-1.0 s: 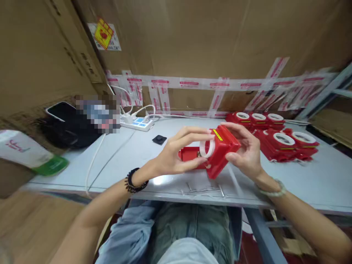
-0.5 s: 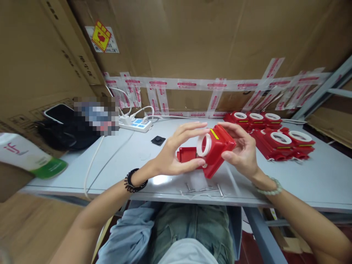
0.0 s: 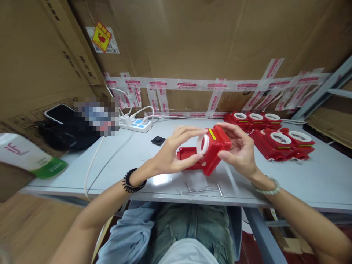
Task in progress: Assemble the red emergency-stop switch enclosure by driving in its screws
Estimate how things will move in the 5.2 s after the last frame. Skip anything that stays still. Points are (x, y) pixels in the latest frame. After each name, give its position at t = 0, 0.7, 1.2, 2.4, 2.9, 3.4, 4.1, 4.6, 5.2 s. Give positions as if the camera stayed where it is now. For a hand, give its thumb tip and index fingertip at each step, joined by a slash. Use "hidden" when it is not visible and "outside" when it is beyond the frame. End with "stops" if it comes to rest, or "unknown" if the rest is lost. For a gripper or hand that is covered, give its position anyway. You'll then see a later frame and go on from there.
red enclosure cover with white ring: (213, 148) (212, 150) (213, 150) (224, 165) (222, 156) (227, 126) (223, 130) stops
black square plastic insert: (158, 140) (158, 140) (158, 140) (158, 140) (158, 140) (159, 140) (204, 148) (202, 150) (201, 150)
left hand: (202, 156)/(210, 134) (202, 158)/(206, 134) (200, 159)/(208, 138) (204, 165)/(215, 151) (197, 150)/(209, 142) (163, 140)/(159, 133) (204, 156)/(208, 145) (201, 158)/(204, 148) (201, 159)/(204, 149)
right hand: (214, 154)/(219, 125) (212, 155)/(217, 127) (213, 153)/(217, 127) (218, 137)/(209, 152) (221, 132)/(211, 142) (241, 115)/(234, 118) (218, 134)/(231, 125) (218, 135)/(229, 125) (218, 135)/(227, 125)

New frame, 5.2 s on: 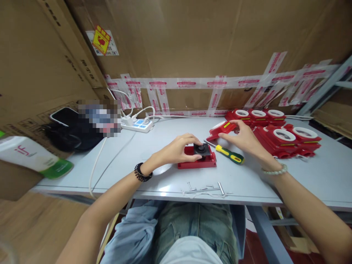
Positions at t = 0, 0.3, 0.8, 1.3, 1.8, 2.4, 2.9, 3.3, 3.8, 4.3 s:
clear round lens disc: hidden hidden hidden hidden hidden (148, 149) (201, 145) stops
left hand: (202, 158)/(205, 147) (202, 157)/(205, 145) (201, 157)/(203, 144) (201, 157)/(203, 144) (176, 140)/(176, 132) (153, 154)/(154, 147) (202, 151)/(205, 141) (202, 154)/(203, 144) stops

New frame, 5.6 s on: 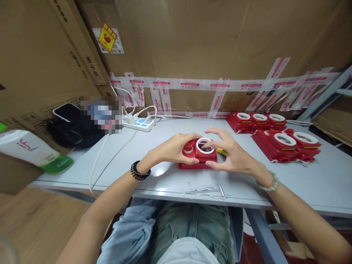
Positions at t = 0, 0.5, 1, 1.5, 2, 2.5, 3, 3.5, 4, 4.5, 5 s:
red enclosure cover with white ring: (200, 150) (200, 152) (200, 152) (200, 152) (200, 153) (199, 154) (200, 154) (191, 153) stops
red enclosure base: (197, 164) (197, 164) (197, 164) (197, 164) (197, 164) (197, 164) (200, 167) (191, 165) stops
green and yellow screwdriver: (221, 151) (221, 151) (221, 151) (221, 151) (221, 151) (221, 151) (221, 151) (227, 154) (254, 128) (220, 157) (216, 159)
left hand: (199, 162)/(205, 141) (198, 164)/(203, 143) (199, 164)/(203, 144) (202, 165)/(201, 146) (203, 168)/(198, 152) (203, 168)/(197, 152) (201, 168)/(197, 152) (191, 167)/(189, 150) stops
right hand: (207, 164)/(204, 151) (209, 161)/(204, 150) (210, 161)/(204, 151) (210, 159)/(204, 152) (211, 161)/(205, 152) (210, 162)/(204, 151) (211, 166)/(204, 136) (227, 157)/(232, 157) (252, 118)/(253, 124) (211, 149)/(220, 153) (205, 152)/(214, 155)

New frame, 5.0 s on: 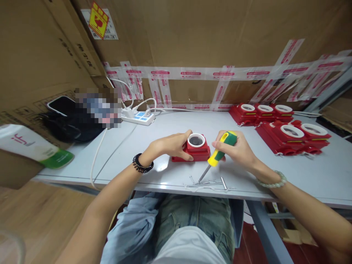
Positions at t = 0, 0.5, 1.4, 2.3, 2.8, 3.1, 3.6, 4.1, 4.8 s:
green and yellow screwdriver: (219, 152) (239, 138) (238, 122) (210, 111) stops
small silver screw: (198, 183) (207, 165) (205, 136) hidden hidden hidden hidden hidden hidden
right hand: (208, 145)/(217, 148) (233, 127)/(240, 133) (235, 111)/(241, 120) (200, 104)/(202, 93) (200, 103)/(203, 98) (201, 108)/(200, 99) (202, 105)/(204, 96) (201, 109)/(204, 94) (211, 110)/(204, 88)

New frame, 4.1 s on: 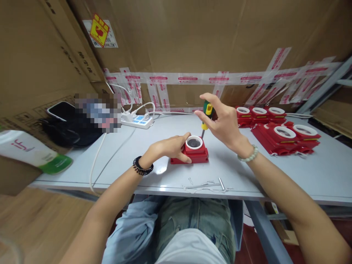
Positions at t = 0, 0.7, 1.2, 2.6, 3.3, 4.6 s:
green and yellow screwdriver: (207, 117) (206, 115) (205, 116) (208, 115) (207, 116) (225, 109)
right hand: (197, 112)/(200, 98) (207, 114)/(200, 94) (203, 115)/(197, 95) (198, 110)/(205, 101) (199, 117)/(206, 102) (218, 105)/(228, 90)

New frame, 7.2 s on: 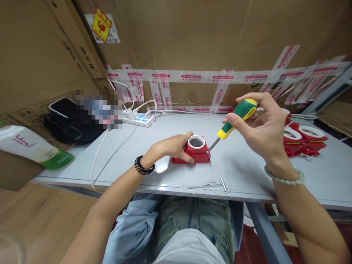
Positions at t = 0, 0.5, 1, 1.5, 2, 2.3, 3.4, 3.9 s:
green and yellow screwdriver: (232, 122) (233, 123) (234, 123) (229, 125) (227, 126) (226, 125) (216, 125) (219, 128)
right hand: (223, 121)/(236, 103) (223, 121)/(238, 102) (223, 121)/(238, 102) (218, 123)/(231, 105) (217, 125)/(228, 106) (216, 124)/(229, 105) (210, 127)/(211, 104) (210, 126)/(213, 110)

